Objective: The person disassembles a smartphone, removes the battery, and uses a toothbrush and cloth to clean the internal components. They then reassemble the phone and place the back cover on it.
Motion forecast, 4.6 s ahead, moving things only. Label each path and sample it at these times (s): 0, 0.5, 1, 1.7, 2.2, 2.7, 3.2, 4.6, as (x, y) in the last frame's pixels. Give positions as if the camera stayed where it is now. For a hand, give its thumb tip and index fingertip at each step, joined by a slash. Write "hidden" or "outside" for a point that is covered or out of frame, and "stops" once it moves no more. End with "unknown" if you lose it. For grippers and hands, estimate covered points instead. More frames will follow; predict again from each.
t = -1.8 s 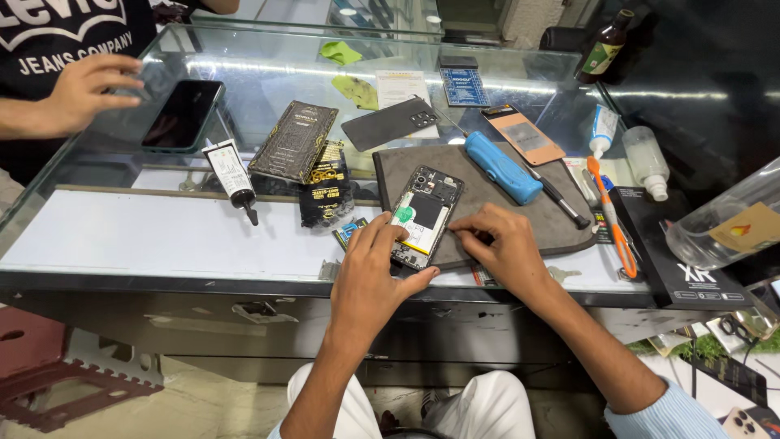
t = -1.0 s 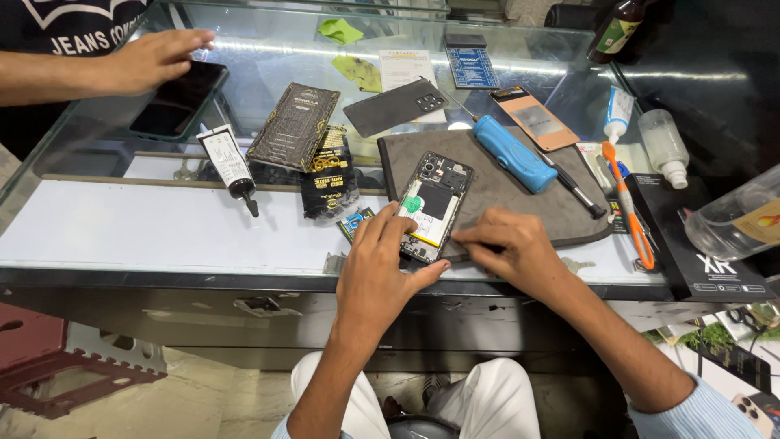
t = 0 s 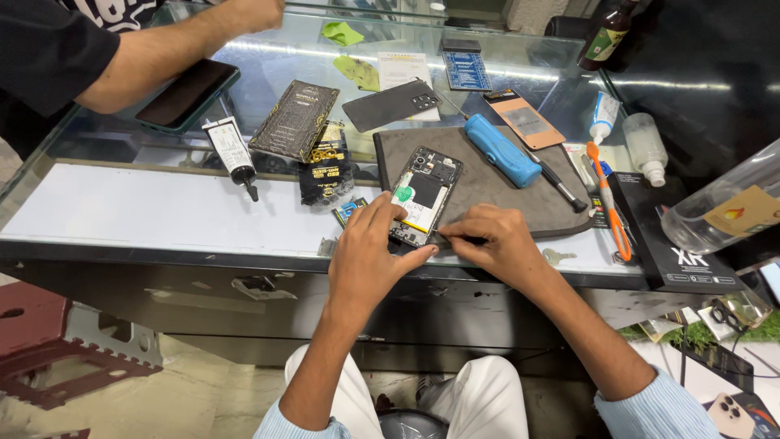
small thin metal blade: (438, 232) (440, 237) hidden hidden (454, 204) (454, 213) (462, 187) (455, 211)
right hand: (455, 243)/(445, 230) (456, 243)/(445, 231) (457, 239)/(446, 224) (450, 240)/(438, 229) (465, 211)/(460, 198) (466, 218)/(460, 207) (470, 191)/(467, 182) (470, 216)/(461, 207)

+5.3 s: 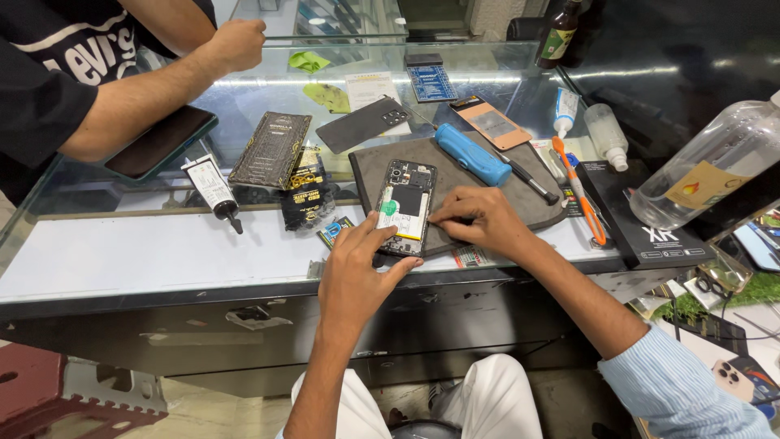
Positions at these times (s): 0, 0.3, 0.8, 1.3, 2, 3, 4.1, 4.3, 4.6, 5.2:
opened smartphone with exposed internals: (406, 206) (407, 206) (406, 202) (408, 207) (410, 196) (388, 177) (379, 175) (375, 186) (384, 200) (393, 216)
orange toothbrush: (579, 191) (579, 191) (579, 191) (579, 191) (575, 168) (494, 216) (507, 255) (524, 262) (500, 245) (469, 181)
small thin metal blade: (429, 219) (432, 219) (434, 211) (430, 224) (472, 211) stops
left hand: (419, 263)/(393, 230) (419, 262)/(393, 229) (419, 258)/(394, 226) (417, 259)/(393, 227) (429, 244)/(380, 198) (428, 208)/(400, 177) (409, 206)/(386, 177) (388, 206)/(378, 182) (383, 196)/(394, 194) (403, 219)/(396, 214)
right hand: (445, 223)/(434, 215) (447, 222)/(438, 215) (447, 218)/(440, 210) (445, 224)/(437, 214) (563, 195)/(553, 177) (446, 193)/(451, 165) (452, 237)/(453, 212) (483, 240)/(484, 216) (469, 230)/(470, 200) (422, 156)/(430, 130)

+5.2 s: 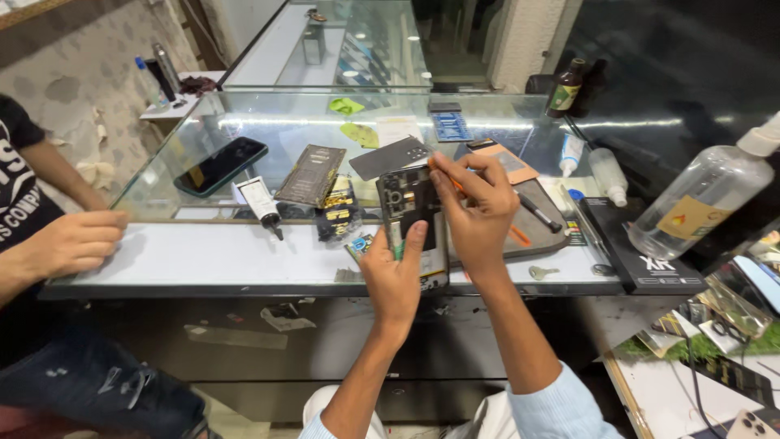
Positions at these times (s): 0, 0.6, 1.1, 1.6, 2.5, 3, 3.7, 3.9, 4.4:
opened smartphone with exposed internals: (413, 226) (342, 196) (380, 219) (390, 228) (478, 285) (436, 220) (411, 235) (425, 237) (416, 243)
orange toothbrush: (478, 202) (501, 298) (471, 292) (532, 268) (519, 320) (499, 300) (453, 198) (479, 209) (479, 208)
left hand: (421, 227)/(416, 225) (342, 195)/(345, 185) (388, 212)/(398, 196) (408, 222)/(415, 208) (455, 311)/(469, 275) (397, 212)/(399, 204) (410, 228)/(412, 215) (410, 234)/(409, 229) (413, 242)/(413, 233)
right hand: (439, 177)/(446, 157) (453, 272)/(453, 253) (420, 287)/(418, 266) (488, 237)/(489, 221) (512, 284)/(497, 276) (495, 284)/(488, 267) (406, 226)/(398, 202) (429, 229)/(422, 204) (432, 240)/(421, 217)

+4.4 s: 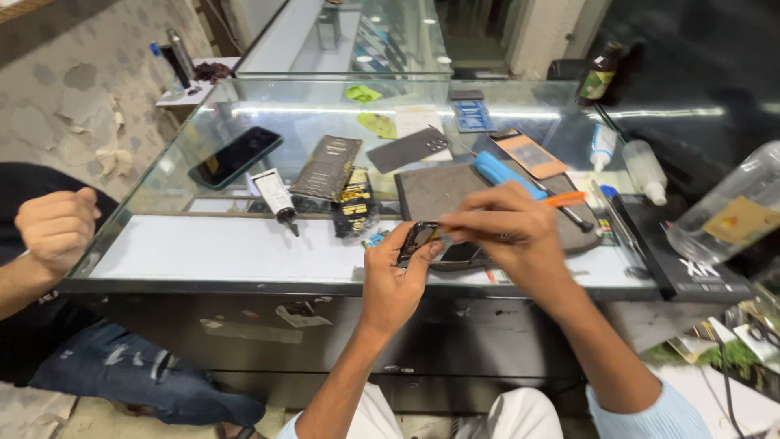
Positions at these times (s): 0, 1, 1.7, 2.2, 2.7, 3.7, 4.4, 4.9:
opened smartphone with exposed internals: (439, 245) (448, 282) (425, 272) (406, 265) (399, 259) (425, 313) (446, 344) (435, 312)
orange toothbrush: (514, 212) (586, 248) (567, 265) (559, 290) (489, 287) (538, 343) (570, 370) (566, 322)
left hand: (436, 244)/(437, 233) (424, 287)/(422, 272) (384, 278)/(378, 266) (365, 273)/(360, 262) (360, 274)/(357, 265) (369, 326)/(369, 300) (387, 364)/(378, 336) (409, 375)/(393, 347)
right hand: (458, 243)/(447, 218) (515, 270)/(508, 253) (555, 249)/(555, 225) (531, 264)/(531, 238) (483, 284)/(486, 248) (521, 346)/(509, 310) (533, 356)/(529, 359) (590, 399)/(584, 392)

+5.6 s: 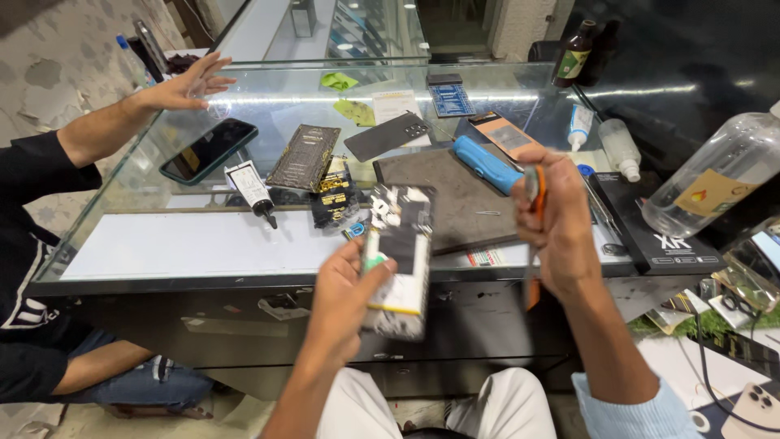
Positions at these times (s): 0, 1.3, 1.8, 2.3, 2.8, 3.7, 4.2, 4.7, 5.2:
opened smartphone with exposed internals: (397, 261) (280, 181) (285, 184) (358, 208) (420, 216) (464, 203) (464, 203) (420, 197) (415, 202)
orange toothbrush: (535, 238) hidden (456, 187) stops
green cleaning cloth: (338, 80) (331, 89) (362, 90) (508, 145) (501, 204) (469, 191) (475, 192) (486, 178) hidden
left hand: (394, 264)/(392, 239) (291, 201)/(278, 186) (296, 199)/(283, 186) (358, 208)/(353, 184) (411, 212)/(426, 188) (477, 168)/(482, 153) (475, 148)/(481, 141) (424, 188)/(418, 167) (420, 235)/(406, 178)
right hand: (545, 171)/(522, 165) (349, 105)/(340, 102) (364, 71)/(355, 56) (512, 127)/(524, 138) (484, 181)/(481, 183) (486, 182)/(483, 167) (497, 161)/(492, 163) (487, 177)/(477, 175) (467, 198)/(444, 194)

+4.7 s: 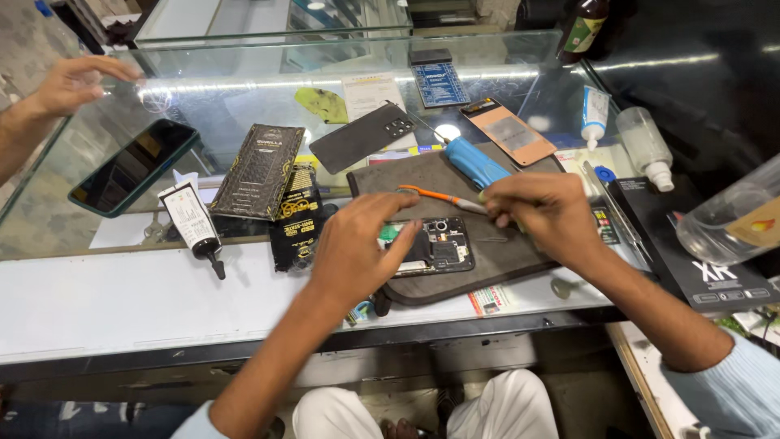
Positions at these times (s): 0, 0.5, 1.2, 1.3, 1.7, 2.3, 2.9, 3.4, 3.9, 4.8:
green cleaning cloth: (502, 210) hidden hidden hidden hidden (450, 214) hidden hidden hidden (503, 249)
left hand: (421, 230)/(413, 199) (417, 288)/(396, 207) (417, 288)/(396, 209) (417, 289)/(396, 209) (417, 289)/(396, 209) (417, 289)/(397, 210) (420, 289)/(398, 210) (419, 289)/(396, 209) (420, 287)/(397, 207) (417, 281)/(399, 217)
right hand: (502, 204)/(489, 201) (474, 227)/(446, 223) (462, 230)/(443, 223) (464, 230)/(443, 223) (469, 229)/(443, 221) (469, 232)/(437, 224) (478, 230)/(450, 223) (470, 230)/(445, 225) (486, 230)/(457, 219) (511, 267)/(481, 255)

